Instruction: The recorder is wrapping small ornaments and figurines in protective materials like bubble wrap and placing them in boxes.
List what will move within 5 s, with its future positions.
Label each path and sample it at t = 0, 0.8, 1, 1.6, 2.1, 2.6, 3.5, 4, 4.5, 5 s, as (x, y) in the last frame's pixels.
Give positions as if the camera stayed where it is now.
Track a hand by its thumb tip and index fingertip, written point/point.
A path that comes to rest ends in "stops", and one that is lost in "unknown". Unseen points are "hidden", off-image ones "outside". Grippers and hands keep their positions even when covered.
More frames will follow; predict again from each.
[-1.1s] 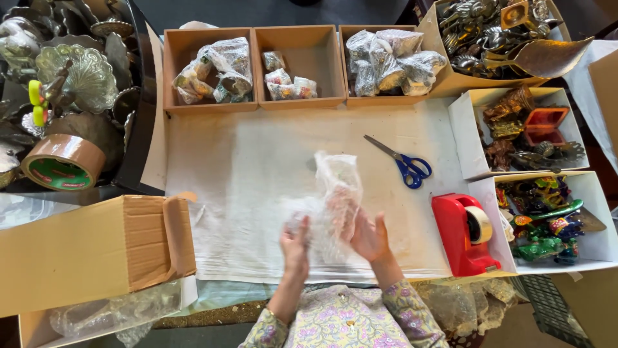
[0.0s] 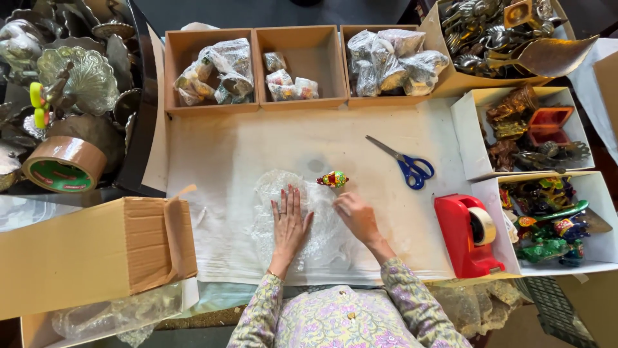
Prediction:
clear bubble wrap sheet: (301, 220) (308, 220) (308, 220) (312, 208) (313, 207) (315, 204) (314, 202) (311, 209) (308, 200) (307, 202)
small red, green and gold figurine: (333, 180) (376, 157) (376, 162) stops
left hand: (312, 212)/(294, 189) (312, 211)/(297, 188) (313, 210)/(297, 187) (321, 192)/(323, 175) (320, 183)/(325, 172) (324, 173)/(328, 161) (323, 167)/(326, 157) (286, 160)/(276, 142) (339, 226)/(327, 191) (343, 223)/(327, 188)
right hand: (334, 209)/(337, 201) (361, 165)/(371, 151) (367, 168)/(382, 151) (329, 199)/(332, 177) (330, 199)/(333, 176) (331, 198)/(334, 174) (331, 201)/(334, 178) (330, 201)/(332, 178) (378, 186)/(383, 180) (364, 236)/(368, 230)

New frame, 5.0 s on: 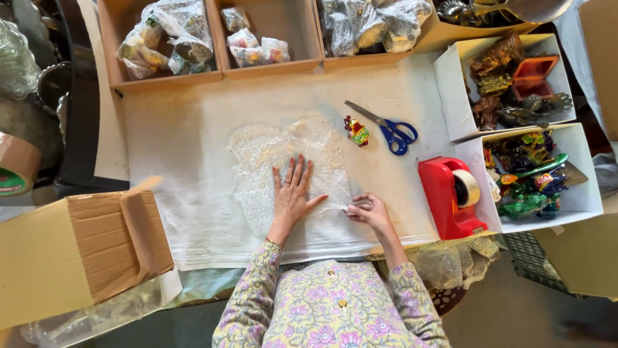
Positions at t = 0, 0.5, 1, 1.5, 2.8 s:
left hand: (328, 195)/(309, 160) (329, 198)/(311, 160) (287, 194)/(279, 163) (315, 202)/(301, 176) (308, 136)/(308, 130)
right hand: (351, 206)/(354, 199) (382, 199)/(380, 191) (327, 220)/(330, 187) (332, 186)/(325, 178) (302, 194)/(306, 166)

